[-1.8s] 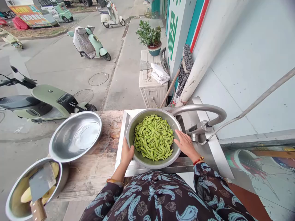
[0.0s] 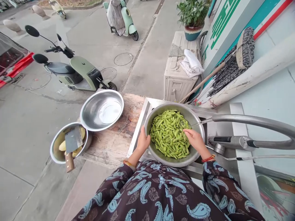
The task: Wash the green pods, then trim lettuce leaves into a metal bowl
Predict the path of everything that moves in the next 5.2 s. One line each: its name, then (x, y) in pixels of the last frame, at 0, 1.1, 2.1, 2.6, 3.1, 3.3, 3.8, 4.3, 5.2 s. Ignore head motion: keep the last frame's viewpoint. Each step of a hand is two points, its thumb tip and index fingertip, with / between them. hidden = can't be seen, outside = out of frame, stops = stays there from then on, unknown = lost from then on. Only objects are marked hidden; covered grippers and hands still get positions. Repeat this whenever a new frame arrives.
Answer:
left hand: (149, 135)/(144, 124) (148, 129)/(144, 119) (148, 129)/(145, 119) (148, 129)/(145, 119) (148, 129)/(145, 119) (148, 129)/(145, 119) (148, 129)/(145, 119) (149, 129)/(145, 119) (157, 129)/(158, 120)
right hand: (185, 133)/(181, 131) (163, 127)/(163, 129) (188, 131)/(188, 131) (186, 127)/(183, 130) (177, 134)/(175, 132) (176, 133)/(176, 131) (199, 128)/(197, 128) (205, 127)/(202, 127) (174, 142)/(172, 132)

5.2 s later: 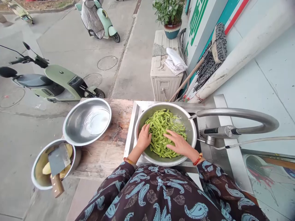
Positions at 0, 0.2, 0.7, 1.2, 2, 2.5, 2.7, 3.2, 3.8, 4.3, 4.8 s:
left hand: (150, 133)/(150, 124) (151, 125)/(149, 118) (158, 130)/(158, 126) (166, 123)/(164, 120) (166, 119)/(166, 121) (168, 119)/(166, 114) (169, 118)/(168, 119) (161, 121)/(159, 115) (162, 125)/(161, 118) (160, 126)/(161, 120) (160, 126)/(160, 120)
right hand: (168, 143)/(165, 133) (176, 127)/(176, 121) (168, 132)/(166, 125) (163, 127)/(165, 120) (165, 124)/(166, 124) (168, 122)/(172, 115) (168, 121)/(168, 120) (169, 126)/(173, 119) (171, 132)/(167, 133) (168, 120)/(168, 120) (168, 120)/(166, 120)

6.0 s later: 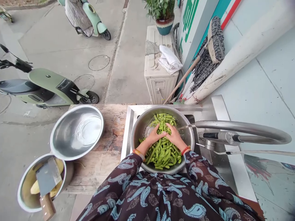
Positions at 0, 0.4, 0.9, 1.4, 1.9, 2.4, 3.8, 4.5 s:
left hand: (167, 133)/(162, 124) (155, 126)/(156, 123) (162, 127)/(161, 124) (164, 125)/(161, 117) (155, 133)/(148, 126) (157, 129)/(156, 127) unknown
right hand: (163, 132)/(165, 123) (177, 127)/(174, 125) (163, 130)/(164, 126) (164, 125)/(166, 119) (173, 132)/(176, 126) (165, 128)/(166, 121) (160, 133)/(162, 129) (160, 137)/(162, 132)

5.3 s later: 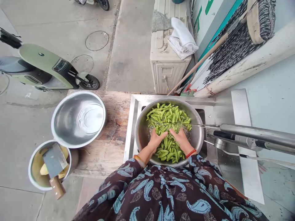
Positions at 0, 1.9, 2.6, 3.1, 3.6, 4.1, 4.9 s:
thin metal faucet lever: (210, 142) (210, 142) (210, 142) (210, 142) (213, 143) (217, 144) (218, 144)
left hand: (165, 133)/(159, 126) (166, 143)/(160, 130) (164, 137)/(154, 124) (154, 134)/(152, 126) stops
right hand: (171, 130)/(177, 124) (166, 136)/(173, 125) (171, 137)/(180, 127) (211, 146)/(208, 145) (215, 143)/(215, 144) (213, 140)/(215, 146) (214, 143)/(221, 149)

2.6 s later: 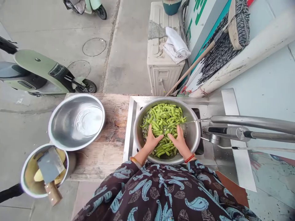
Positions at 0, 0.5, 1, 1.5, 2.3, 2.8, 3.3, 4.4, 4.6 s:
thin metal faucet lever: (205, 139) (205, 139) (208, 138) (210, 138) (211, 138) stops
left hand: (162, 135)/(152, 123) (153, 132)/(150, 125) (152, 132)/(150, 126) (152, 132)/(150, 126) (152, 132)/(150, 126) (157, 125)/(150, 116) (158, 126)/(158, 124) (164, 119)/(161, 110) (167, 118)/(165, 113)
right hand: (169, 135)/(177, 125) (206, 141)/(203, 140) (209, 138)/(210, 138) (208, 135)/(210, 140) (209, 137)/(215, 142) (181, 128)/(185, 119) (171, 128)/(171, 124) (171, 118)/(173, 110) (168, 121)/(169, 116)

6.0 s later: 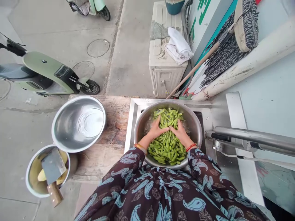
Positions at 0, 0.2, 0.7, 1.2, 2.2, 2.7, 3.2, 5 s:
single green pod: hidden hidden hidden (177, 160) (180, 162) (179, 162) (192, 157) (195, 159)
left hand: (168, 130)/(159, 117) (168, 123)/(164, 115) (157, 131)/(158, 119) (139, 134)/(134, 124) (149, 160)/(149, 162) (151, 156)/(154, 151) (148, 160)/(147, 159) (143, 139)/(141, 138)
right hand: (171, 127)/(177, 118) (168, 125)/(170, 118) (193, 134)/(192, 125) (197, 167)/(198, 163) (180, 164)/(181, 159) (184, 166)/(182, 164) (189, 161)/(192, 150) (196, 160)/(194, 155)

